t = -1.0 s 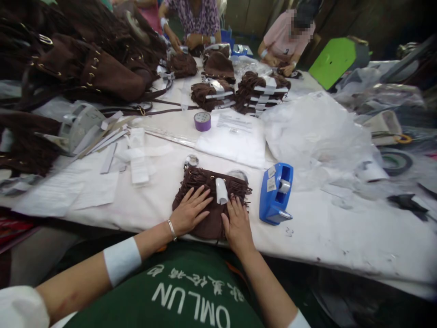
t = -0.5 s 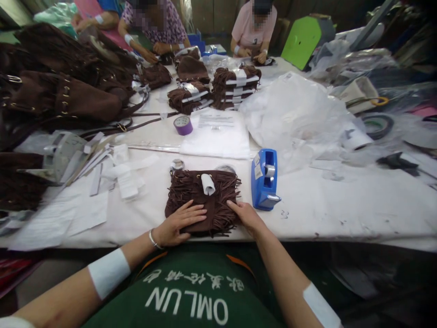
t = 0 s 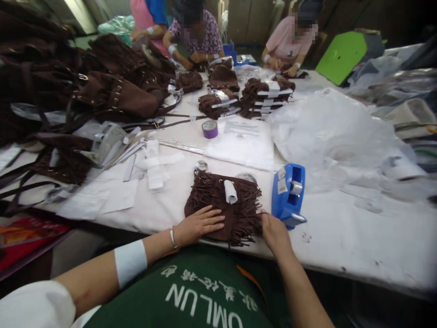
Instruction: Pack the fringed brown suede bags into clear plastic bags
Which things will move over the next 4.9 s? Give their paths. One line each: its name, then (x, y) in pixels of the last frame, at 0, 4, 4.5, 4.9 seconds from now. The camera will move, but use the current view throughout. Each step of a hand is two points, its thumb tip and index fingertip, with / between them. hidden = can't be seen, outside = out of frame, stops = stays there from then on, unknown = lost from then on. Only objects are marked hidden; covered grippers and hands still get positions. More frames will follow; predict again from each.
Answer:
fringed brown suede bag with paper band: (269, 88) (269, 82) (268, 81) (258, 81)
left hand: (206, 229)/(224, 227) (262, 94)/(271, 81) (258, 90)/(268, 81) (244, 86)/(256, 75)

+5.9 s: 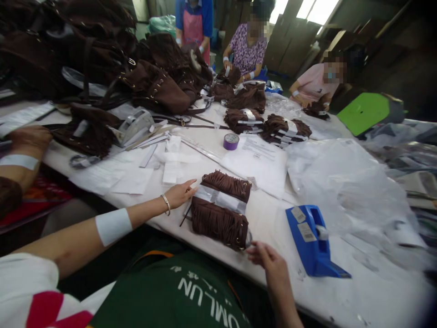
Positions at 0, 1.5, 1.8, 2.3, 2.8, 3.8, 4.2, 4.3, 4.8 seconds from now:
left hand: (196, 190)/(197, 181) (189, 181)/(199, 180) (220, 182)/(223, 184) (207, 194)/(209, 192) (202, 206)/(208, 201) (189, 211)/(196, 208) (184, 205)/(186, 205) (183, 200)/(189, 199) (210, 236)/(224, 219)
right hand: (253, 243)/(248, 242) (261, 217)/(257, 210) (244, 197)/(245, 191) (233, 203)/(235, 190) (234, 242)/(231, 227) (224, 242)/(225, 226) (238, 251)/(240, 234) (253, 253)/(255, 237) (257, 242)/(273, 230)

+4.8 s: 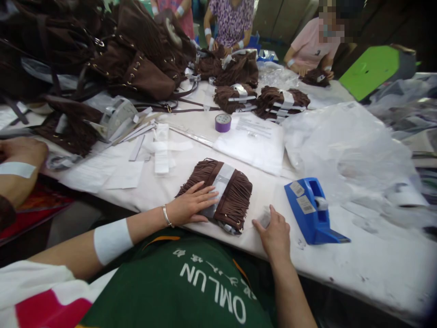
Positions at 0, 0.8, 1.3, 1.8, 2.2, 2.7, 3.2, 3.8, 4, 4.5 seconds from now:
fringed brown suede bag with paper band: (217, 193) (216, 191) (217, 193) (227, 193) (221, 198) (223, 190) (225, 182) (222, 194) stops
left hand: (208, 219)/(220, 202) (204, 206)/(210, 199) (189, 183)/(189, 175) (211, 200)/(217, 185) (222, 159)/(223, 160) (238, 148)/(239, 150) (241, 139)/(243, 142) (245, 145)/(247, 148) (251, 150)/(250, 150) (248, 152)/(246, 154)
right hand: (256, 219)/(272, 206) (224, 204)/(230, 178) (252, 203)/(259, 194) (230, 204)/(241, 185) (217, 209)/(225, 187) unknown

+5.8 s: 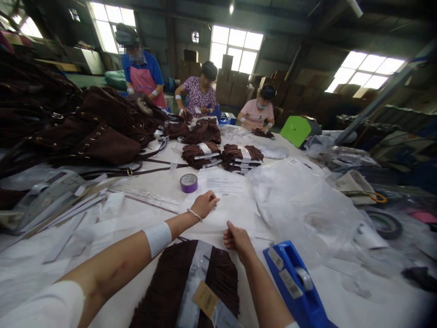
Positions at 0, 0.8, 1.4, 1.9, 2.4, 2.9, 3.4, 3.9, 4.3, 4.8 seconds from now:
fringed brown suede bag with paper band: (193, 287) (193, 287) (193, 287) (193, 287) (193, 287) (193, 287) (193, 287) (193, 287) (190, 306) (178, 316)
clear plastic bag with barcode: (224, 200) (219, 200) (228, 203) (225, 200) (219, 207) (209, 218) (206, 224) (207, 229) stops
left hand: (219, 199)/(216, 202) (225, 219)/(218, 216) (216, 198)/(217, 197) (198, 214)/(200, 213) (185, 219)/(190, 217) (177, 242)/(179, 245) (162, 260)/(166, 262) stops

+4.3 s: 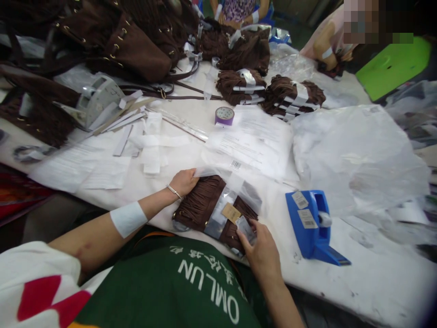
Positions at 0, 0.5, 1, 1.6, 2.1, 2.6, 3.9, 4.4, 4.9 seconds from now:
fringed brown suede bag with paper band: (218, 208) (216, 208) (216, 208) (217, 206) (217, 210) (217, 210) (219, 225) (234, 195) (233, 193)
clear plastic bag with barcode: (242, 159) (240, 160) (239, 160) (240, 160) (241, 159) (241, 158) (216, 230) (228, 205) (229, 200)
left hand: (198, 175)/(197, 178) (198, 176)/(199, 178) (198, 175)/(198, 178) (199, 175)/(199, 177) (200, 174)/(198, 180) (196, 173)/(197, 180) (162, 261)/(167, 259) (173, 227)/(194, 221) (181, 238)/(198, 238)
right hand: (241, 232)/(250, 221) (242, 210)/(241, 198) (256, 228)/(264, 219) (235, 212)/(248, 194) (253, 215)/(266, 201) (264, 203)/(268, 186) (246, 284)/(238, 278) (268, 269)/(257, 248) (229, 221)/(233, 200)

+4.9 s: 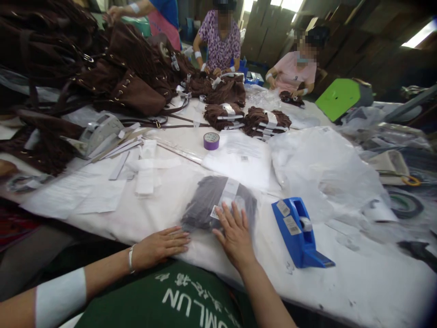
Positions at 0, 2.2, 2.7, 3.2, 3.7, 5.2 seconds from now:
fringed brown suede bag with paper band: (221, 206) (221, 207) (215, 205) (217, 207) (214, 209) (216, 213)
clear plastic bag with barcode: (218, 213) (217, 213) (213, 217) (215, 224) (212, 223) (214, 220)
small white packet: hidden (362, 255) (217, 303) (233, 219) (214, 210) (221, 217)
left hand: (174, 256)/(190, 254) (232, 260)/(242, 252) (193, 241)/(193, 242) (190, 245)/(199, 238) (171, 262)/(189, 247) (208, 230)/(202, 223)
right hand: (219, 233)/(221, 211) (380, 257)/(368, 257) (220, 288)/(214, 294) (222, 227)/(228, 210) (225, 282)/(218, 259) (247, 247)/(245, 251)

